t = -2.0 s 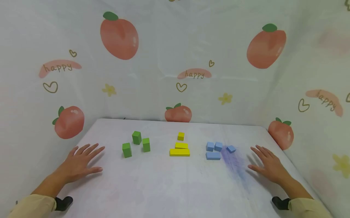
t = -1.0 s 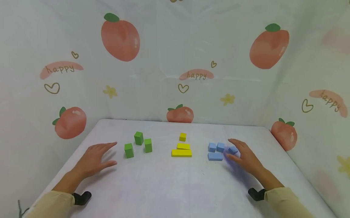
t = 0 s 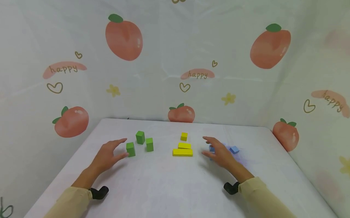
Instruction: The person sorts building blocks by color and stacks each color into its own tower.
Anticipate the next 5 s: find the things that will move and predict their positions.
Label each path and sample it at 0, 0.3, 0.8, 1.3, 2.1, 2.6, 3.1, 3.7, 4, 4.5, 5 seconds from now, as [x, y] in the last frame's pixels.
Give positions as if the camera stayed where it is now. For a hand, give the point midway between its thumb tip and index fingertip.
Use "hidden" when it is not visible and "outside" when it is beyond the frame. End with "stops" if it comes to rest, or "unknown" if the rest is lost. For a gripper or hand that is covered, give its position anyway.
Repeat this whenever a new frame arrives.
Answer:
right hand: [201, 146] [193, 145] [179, 145] [166, 147] [150, 150] [143, 150] [138, 150] [134, 151] stops

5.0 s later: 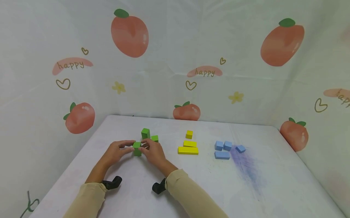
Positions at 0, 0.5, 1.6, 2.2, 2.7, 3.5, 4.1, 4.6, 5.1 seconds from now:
green rectangular block: [155, 139] [155, 139] [155, 139] [155, 142] [154, 144] [149, 148] [146, 149] stops
right hand: [137, 146] [139, 148] [157, 142] [154, 139] [153, 141] [148, 145] [145, 146] stops

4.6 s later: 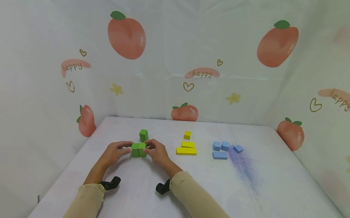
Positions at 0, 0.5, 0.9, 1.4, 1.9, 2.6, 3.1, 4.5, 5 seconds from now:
right hand: [141, 147] [141, 147] [141, 147] [141, 147] [141, 147] [149, 139] [147, 136] [141, 132] [140, 131]

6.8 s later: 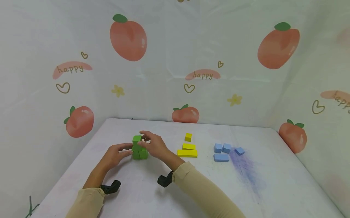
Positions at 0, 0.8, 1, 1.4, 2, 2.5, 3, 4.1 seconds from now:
left hand: [130, 149] [127, 161] [128, 164] [135, 167] [151, 169] [164, 164] [171, 157] [176, 153]
right hand: [136, 138] [152, 147] [157, 149] [168, 152] [182, 155] [190, 155] [193, 153] [194, 153]

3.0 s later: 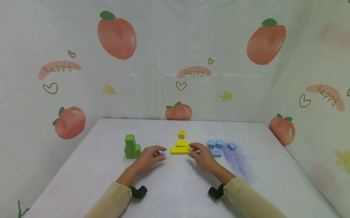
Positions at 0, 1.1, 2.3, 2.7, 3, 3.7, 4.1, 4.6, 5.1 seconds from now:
left hand: [164, 155] [170, 151] stops
right hand: [187, 151] [187, 150] [185, 144] [185, 143] [185, 144] [186, 145] [185, 148] stops

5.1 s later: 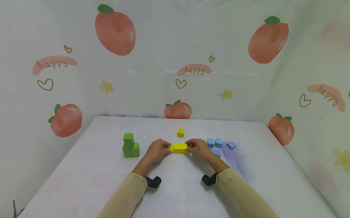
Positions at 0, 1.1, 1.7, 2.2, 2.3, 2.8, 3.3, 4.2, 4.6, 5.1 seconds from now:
small yellow cube: [181, 133] [181, 133] [181, 133] [181, 133] [181, 134] [182, 136] [181, 141] [181, 143] stops
right hand: [184, 148] [183, 133] [182, 132] [183, 133] [183, 133] [183, 135] [182, 141] stops

